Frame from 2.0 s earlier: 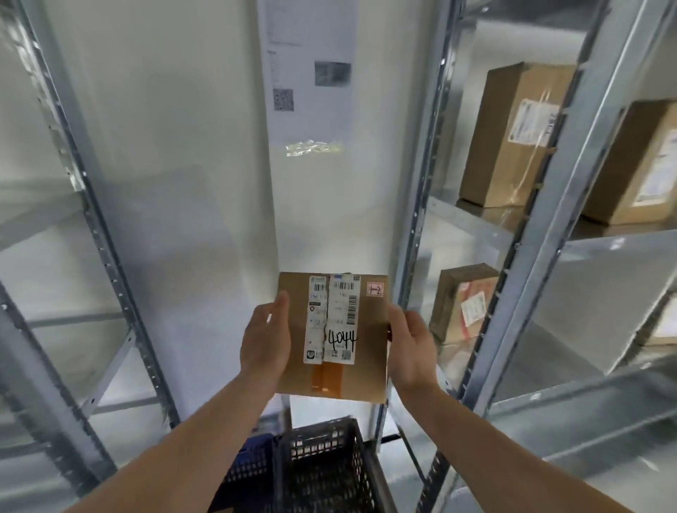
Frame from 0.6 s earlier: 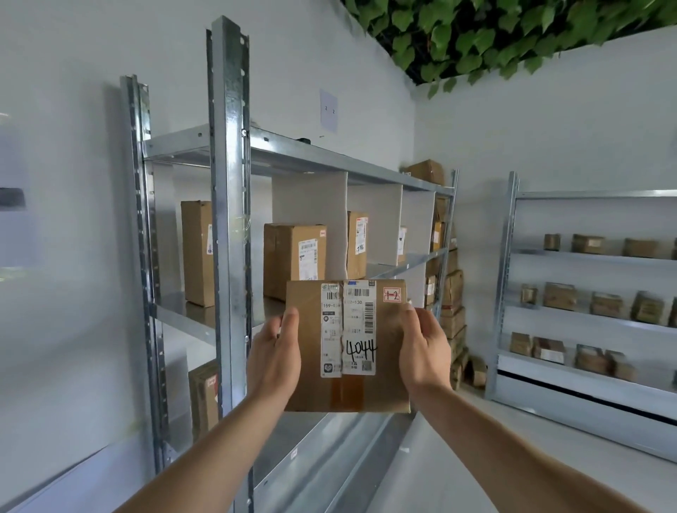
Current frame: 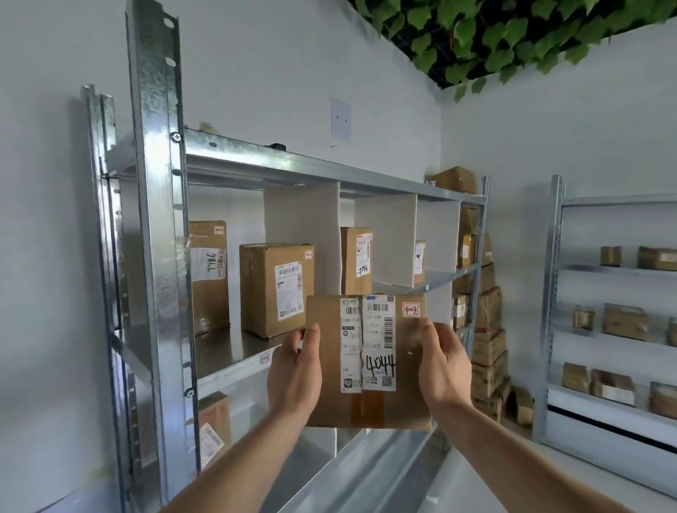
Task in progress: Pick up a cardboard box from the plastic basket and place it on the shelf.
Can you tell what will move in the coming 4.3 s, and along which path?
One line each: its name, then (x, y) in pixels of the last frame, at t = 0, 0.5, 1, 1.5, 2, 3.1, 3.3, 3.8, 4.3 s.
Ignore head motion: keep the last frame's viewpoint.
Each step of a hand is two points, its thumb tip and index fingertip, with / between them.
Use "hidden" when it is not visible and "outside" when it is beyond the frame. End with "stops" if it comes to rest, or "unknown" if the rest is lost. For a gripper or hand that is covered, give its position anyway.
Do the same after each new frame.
cardboard box marked 4044 with orange tape: (367, 362) (419, 320) (439, 278) (417, 259) (415, 254) (397, 262) (398, 261) (405, 260) (422, 260)
left hand: (310, 321)/(319, 335) (373, 290)/(372, 302) (409, 257)/(410, 266) (405, 246)/(390, 247) (410, 242)/(382, 240) (393, 266)/(373, 255) (393, 267)/(374, 256) (399, 270)/(385, 261) (412, 297)/(398, 276)
right hand: (426, 317)/(413, 331) (465, 290)/(454, 299) (470, 259)/(464, 266) (440, 242)/(433, 248) (425, 240)/(415, 244) (392, 275)/(390, 261) (392, 274)/(391, 260) (398, 282)/(398, 267) (413, 286)/(409, 268)

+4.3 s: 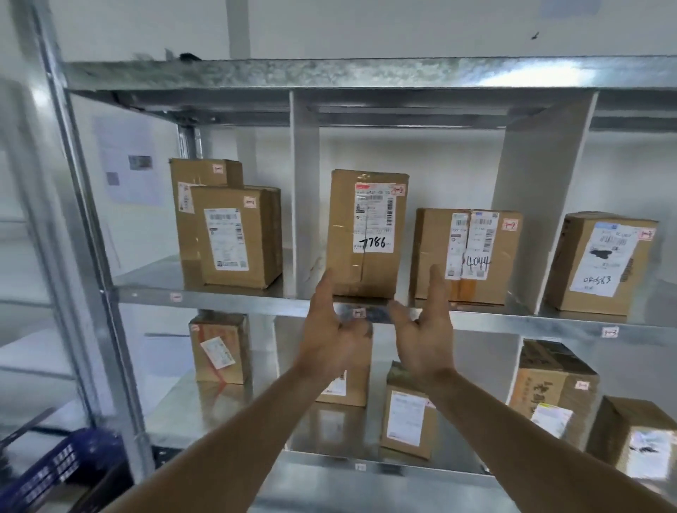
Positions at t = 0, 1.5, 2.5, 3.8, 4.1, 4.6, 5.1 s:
narrow cardboard box with handwritten Chinese characters: hidden outside outside outside outside (47, 419) (20, 345)
left hand: (365, 318)/(343, 268) outside outside outside (46, 505)/(57, 507) (46, 415)/(55, 410) (23, 342)/(35, 338)
right hand: (391, 301)/(430, 265) outside (36, 358)/(44, 357) outside (51, 508)/(59, 510) (61, 414)/(64, 411) (46, 336)/(47, 337)

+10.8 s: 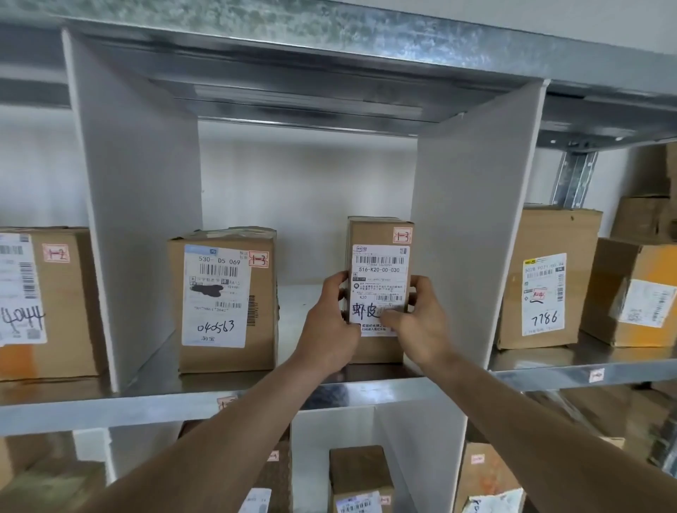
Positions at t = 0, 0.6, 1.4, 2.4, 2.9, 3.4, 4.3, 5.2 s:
left hand: (359, 327)/(352, 272) (367, 350)/(338, 280) outside unknown
right hand: (380, 316)/(396, 288) (383, 339)/(429, 282) (40, 494)/(90, 396) unknown

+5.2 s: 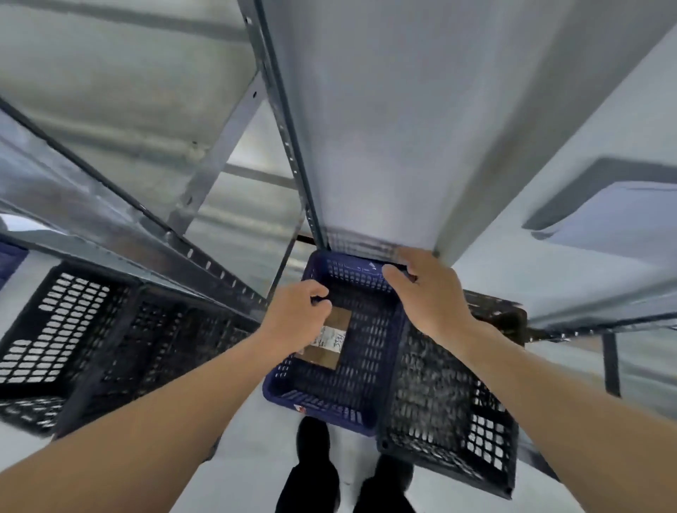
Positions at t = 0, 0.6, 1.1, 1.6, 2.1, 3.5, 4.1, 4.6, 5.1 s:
cardboard box marked 3321: (325, 336) (325, 336) (325, 335) (342, 337) (338, 328) (347, 318) (385, 277) (523, 264) hidden
left hand: (326, 299)/(329, 289) (309, 342)/(311, 345) (315, 350)/(317, 353) (328, 342)/(325, 335) (323, 325)/(316, 307) (331, 313)/(327, 299) (370, 259)/(355, 245) (552, 237)/(475, 174) unknown
right hand: (387, 264)/(393, 248) (358, 319)/(366, 305) (335, 329)/(342, 305) (359, 318)/(368, 330) (346, 332)/(366, 308) (353, 314)/(368, 309) (429, 258)/(431, 268) outside unknown

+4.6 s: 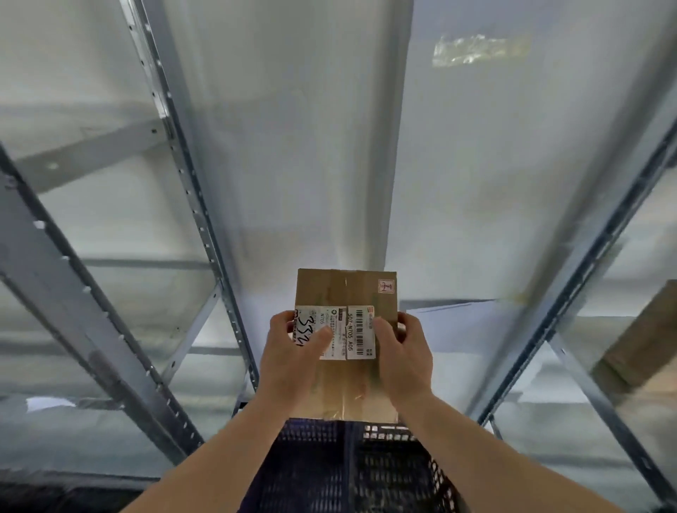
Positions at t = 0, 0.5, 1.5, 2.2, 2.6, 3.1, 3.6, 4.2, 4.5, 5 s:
cardboard box marked 3321: (345, 344) (442, 277) hidden hidden hidden hidden hidden outside outside outside
left hand: (327, 325)/(303, 311) (408, 240)/(360, 209) unknown
right hand: (376, 320)/(382, 316) (521, 223)/(522, 218) unknown

